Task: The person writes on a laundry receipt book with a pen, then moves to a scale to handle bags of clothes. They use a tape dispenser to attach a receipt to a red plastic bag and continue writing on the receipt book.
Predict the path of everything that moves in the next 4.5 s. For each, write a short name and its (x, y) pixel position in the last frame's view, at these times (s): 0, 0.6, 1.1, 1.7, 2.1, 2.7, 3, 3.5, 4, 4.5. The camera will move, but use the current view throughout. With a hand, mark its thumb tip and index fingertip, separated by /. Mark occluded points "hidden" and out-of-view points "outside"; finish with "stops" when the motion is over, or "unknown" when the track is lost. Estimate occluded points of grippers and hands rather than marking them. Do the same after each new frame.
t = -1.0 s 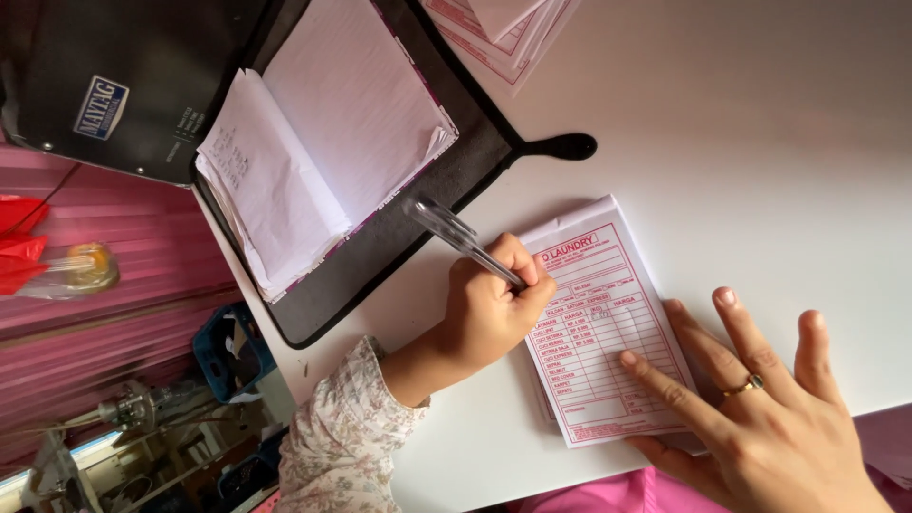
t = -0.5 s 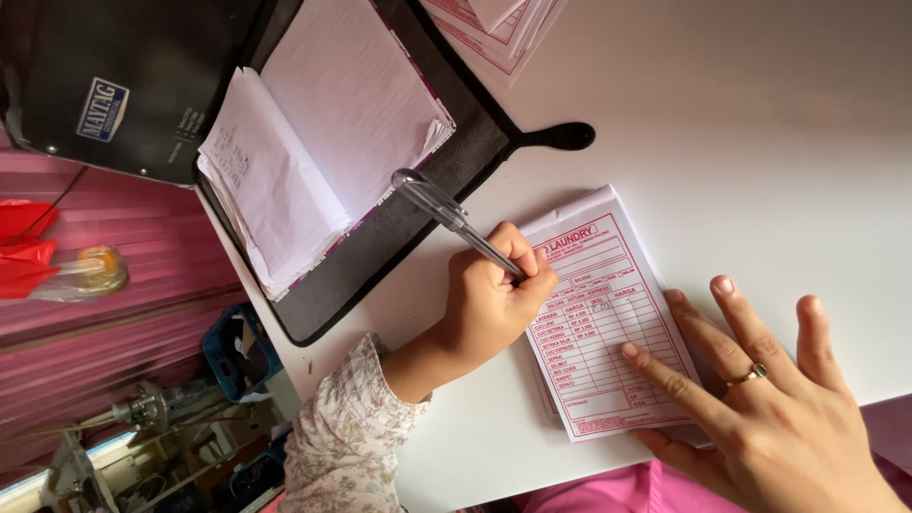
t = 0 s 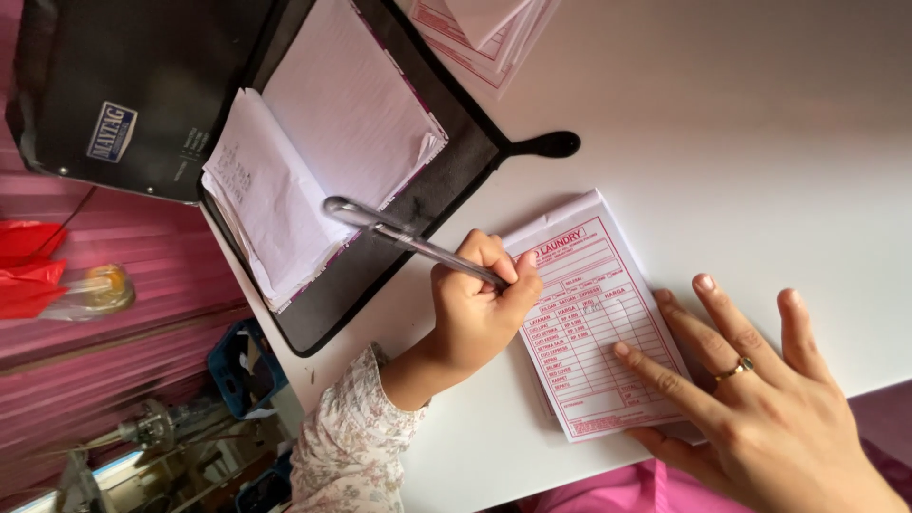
clear gray ballpoint pen: (425, 248) (470, 234) (471, 219) (467, 223) (477, 225) (458, 205) (505, 193) (497, 188) (515, 181) (521, 189)
left hand: (535, 256)/(507, 281) (547, 253)/(521, 279) (551, 248)/(524, 275) (553, 246)/(527, 272) (558, 250)/(533, 273) (560, 240)/(529, 261) (594, 229)/(568, 252) (601, 227)/(573, 248) (609, 223)/(577, 246) (617, 220)/(588, 244)
right hand: (628, 427)/(616, 345) (634, 424)/(619, 346) (634, 423)/(621, 344) (632, 422)/(621, 344) (634, 420)/(623, 343) (640, 420)/(626, 344) (639, 422)/(631, 347) stops

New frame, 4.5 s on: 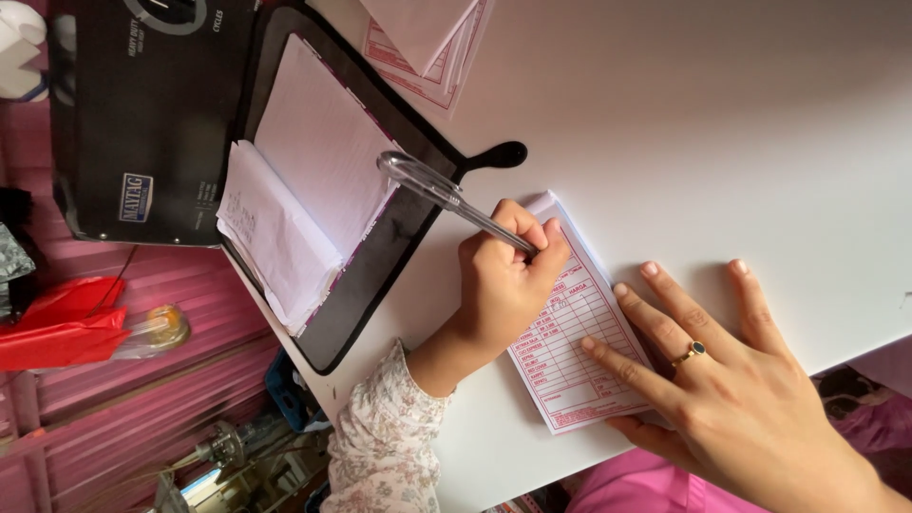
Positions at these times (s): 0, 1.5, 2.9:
clear gray ballpoint pen: (463, 208) (476, 199) (398, 272)
left hand: (556, 225)/(532, 251) (567, 224)/(542, 249) (478, 280)/(459, 307)
right hand: (610, 416)/(588, 342) (612, 417)/(592, 346) (589, 420)/(570, 356)

